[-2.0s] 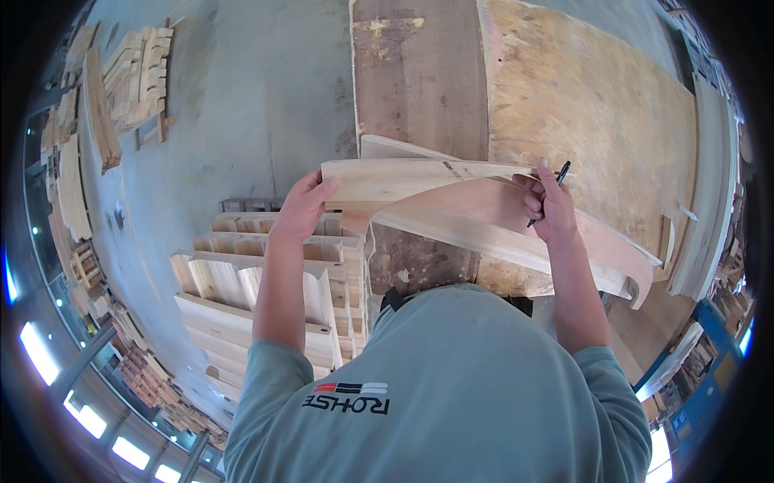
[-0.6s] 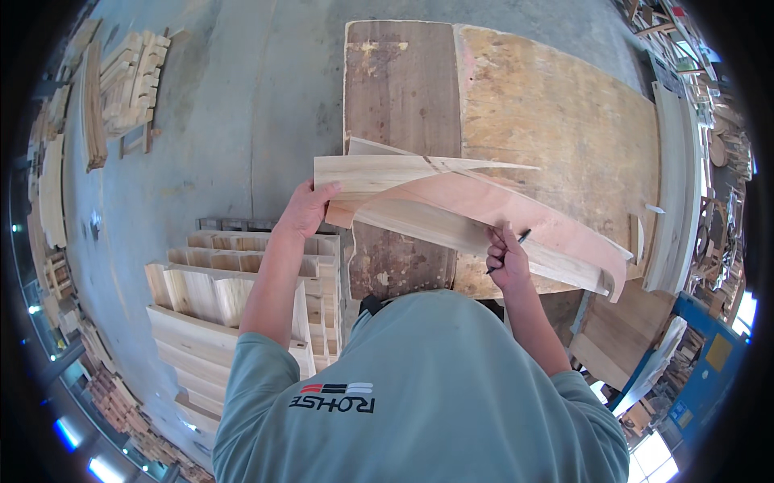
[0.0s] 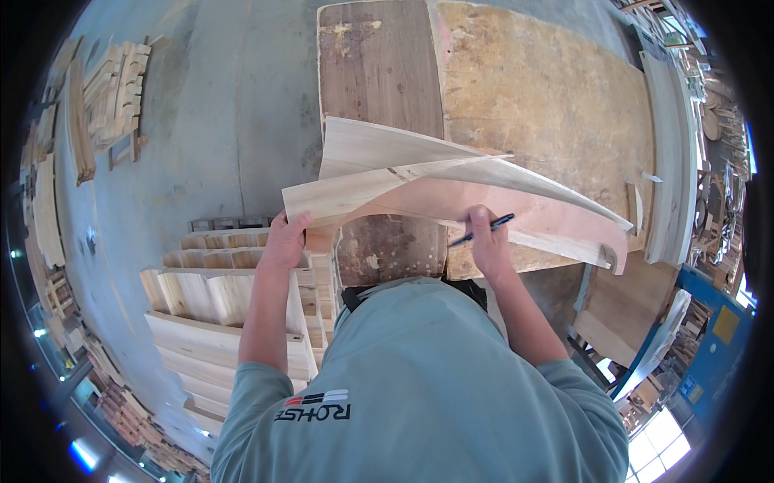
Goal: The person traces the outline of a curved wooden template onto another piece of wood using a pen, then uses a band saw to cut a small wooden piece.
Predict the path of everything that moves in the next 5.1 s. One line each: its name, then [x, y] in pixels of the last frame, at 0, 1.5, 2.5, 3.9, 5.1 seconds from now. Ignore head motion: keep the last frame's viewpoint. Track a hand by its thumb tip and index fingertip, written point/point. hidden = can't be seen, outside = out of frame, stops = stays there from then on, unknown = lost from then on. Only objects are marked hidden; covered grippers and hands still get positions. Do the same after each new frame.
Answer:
curved pinkish wooden template: [472, 199] [474, 217] [501, 178] [505, 228] [504, 231]
tapered pale wood offcut: [381, 181] [339, 177] [337, 128] [440, 217] [446, 210]
black pen: [484, 229] [515, 243] [527, 210] [545, 251] [546, 260]
left hand: [310, 212]/[311, 201] [278, 240]/[293, 223] [279, 214]/[287, 197] [367, 242]/[361, 229] [374, 222]/[365, 210]
right hand: [473, 208]/[459, 224] [510, 225]/[496, 233] [527, 190]/[520, 204] [541, 234]/[534, 239] [544, 243]/[534, 248]

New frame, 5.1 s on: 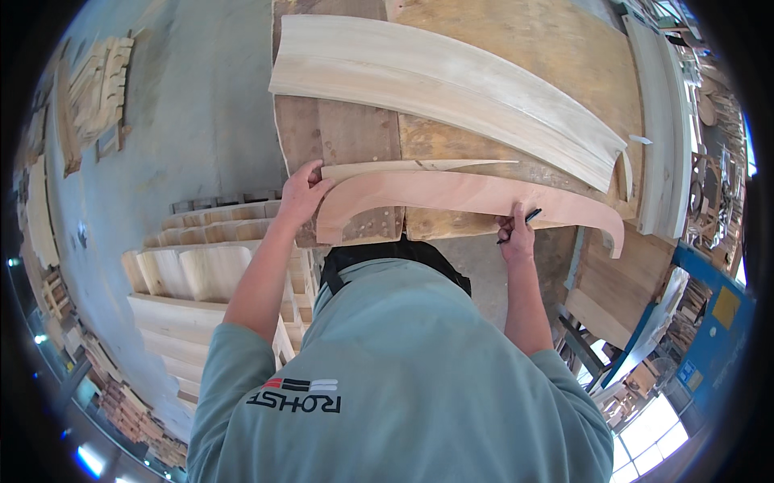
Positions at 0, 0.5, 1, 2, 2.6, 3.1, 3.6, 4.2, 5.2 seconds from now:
black pen: [522, 222] [530, 215] [531, 213] [531, 211] [535, 212] [535, 213] [531, 208] [502, 186] [499, 186]
left hand: [329, 180]/[322, 170] [335, 209]/[335, 208] [334, 208]/[338, 205] [333, 209]/[337, 205] [339, 209]/[343, 207] stops
right hand: [518, 203]/[509, 209] [523, 195]/[515, 206] [520, 195]/[515, 207] [520, 195]/[515, 206] [523, 196]/[518, 208] [523, 197]/[517, 207] [511, 209]/[526, 211] [494, 213]/[506, 168] [495, 212]/[503, 170]

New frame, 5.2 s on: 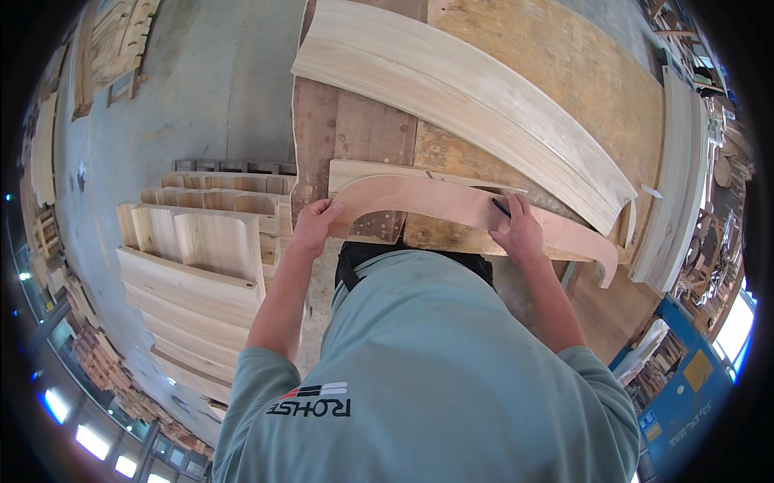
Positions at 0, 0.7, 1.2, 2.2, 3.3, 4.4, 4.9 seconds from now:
curved pinkish wooden template: [474, 206] [473, 206] [471, 205] [474, 206] [477, 208] [439, 196] [442, 196]
tapered pale wood offcut: [415, 171] [415, 171] [414, 171] [414, 169] [415, 176] [391, 172] [389, 172]
black pen: [503, 209] [502, 209] [502, 206] [500, 202] [484, 212] [447, 201] [451, 202]
left hand: [340, 203]/[344, 203] [338, 203]/[342, 200] [340, 202]/[341, 197] [342, 198]/[337, 154] [344, 203]/[337, 163] [341, 186]/[352, 162] [333, 203]/[346, 160]
right hand: [493, 233]/[510, 193] [493, 232]/[509, 194] [493, 232]/[509, 192] [493, 231]/[510, 192] [479, 236]/[497, 188] [445, 221]/[451, 175] [450, 222]/[456, 180]

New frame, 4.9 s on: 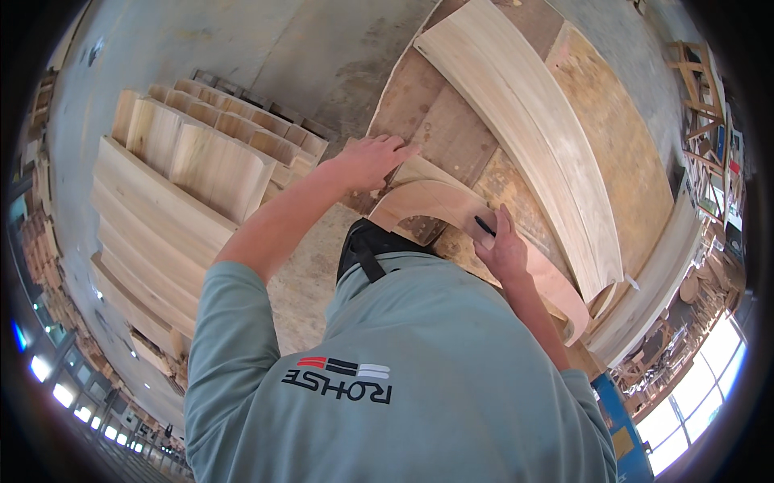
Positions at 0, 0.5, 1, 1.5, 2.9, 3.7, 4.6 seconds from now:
curved pinkish wooden template: [480, 219] [484, 232] [487, 238] [486, 238] [479, 243] [481, 236] [497, 253]
tapered pale wood offcut: [447, 178] [451, 188] [452, 194] [451, 194] [446, 202] stops
black pen: [486, 227] [479, 230] [476, 233] [479, 235] [476, 241] [486, 238] [473, 232]
left hand: [380, 182]/[413, 148] [374, 190]/[397, 158] [367, 199]/[385, 163] [369, 202]/[387, 162] [372, 197]/[390, 167] [383, 221]/[393, 208] [424, 229]/[453, 202]
right hand: [478, 245]/[498, 210] [472, 249]/[491, 217] [470, 253]/[488, 220] [472, 256]/[493, 222] [470, 258]/[491, 228] [474, 256]/[498, 222] [465, 257]/[487, 224]

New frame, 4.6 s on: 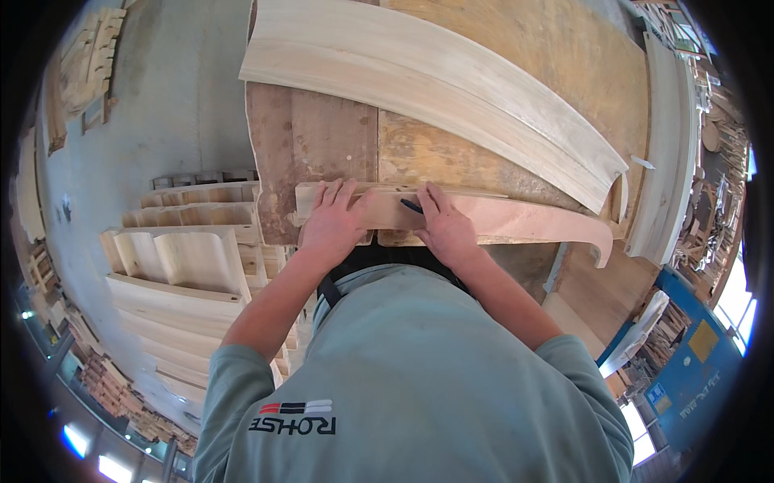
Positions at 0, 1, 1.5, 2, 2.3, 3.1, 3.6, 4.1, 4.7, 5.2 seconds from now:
curved pinkish wooden template: [450, 215] [453, 218] [436, 213] [409, 215] [408, 220] [418, 219] [438, 218] [454, 212] [454, 213] [440, 212]
black pen: [414, 206] [409, 214] [457, 155] [309, 199] [309, 207] [353, 186] [426, 190] [481, 218] [467, 213] [463, 168]
left hand: [361, 229]/[371, 190] [364, 242]/[373, 214] [377, 242]/[385, 213] [386, 234]/[390, 207] [387, 235]/[388, 209] [383, 239]/[389, 211] [375, 242]/[386, 214] stops
right hand: [420, 234]/[423, 191] [418, 238]/[419, 196] [441, 155]/[442, 165] [306, 210]/[308, 206] [307, 218]/[308, 212] [349, 195]/[350, 188] [421, 194]/[421, 193] [477, 224]/[479, 213] [463, 220]/[471, 204] [451, 167]/[447, 170]

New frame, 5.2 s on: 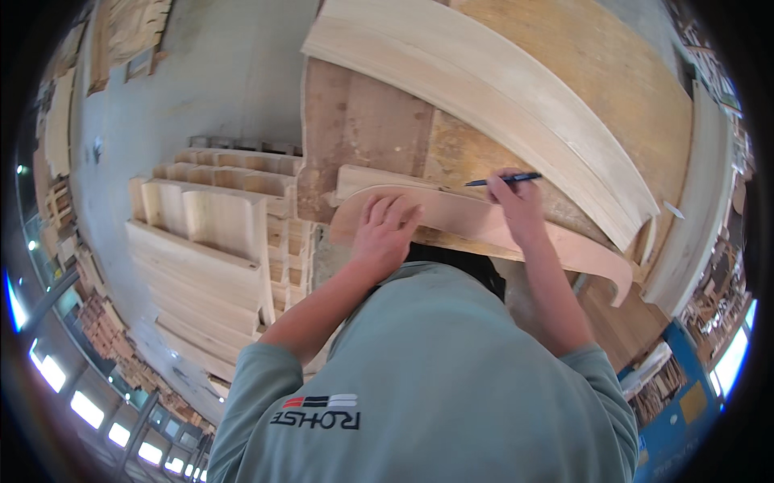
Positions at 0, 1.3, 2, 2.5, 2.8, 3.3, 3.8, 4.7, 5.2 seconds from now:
curved pinkish wooden template: [474, 219] [481, 223] [482, 224] [482, 223] [482, 223] [481, 223] [478, 245] [486, 200] [534, 223]
tapered pale wood offcut: [417, 184] [417, 184] [417, 184] [417, 184] [417, 184] [417, 184] [417, 184] [442, 162] [522, 206]
black pen: [504, 180] [468, 169] [472, 166] [474, 165] [484, 169] [482, 218] [476, 239] [421, 175] [537, 252]
left hand: [405, 239]/[420, 208] [401, 241]/[420, 211] [401, 239]/[420, 210] [401, 240]/[419, 210] [401, 239]/[419, 211] [381, 224]/[374, 187] [347, 195]/[334, 156] [348, 183]/[361, 138] [444, 218]/[470, 177]
right hand: [493, 176]/[489, 179] [458, 169]/[456, 180] [462, 166]/[459, 182] [463, 167]/[460, 179] [474, 171]/[475, 183] [486, 243]/[497, 204] [483, 263]/[488, 227] [435, 203]/[440, 173] [521, 263]/[529, 248]

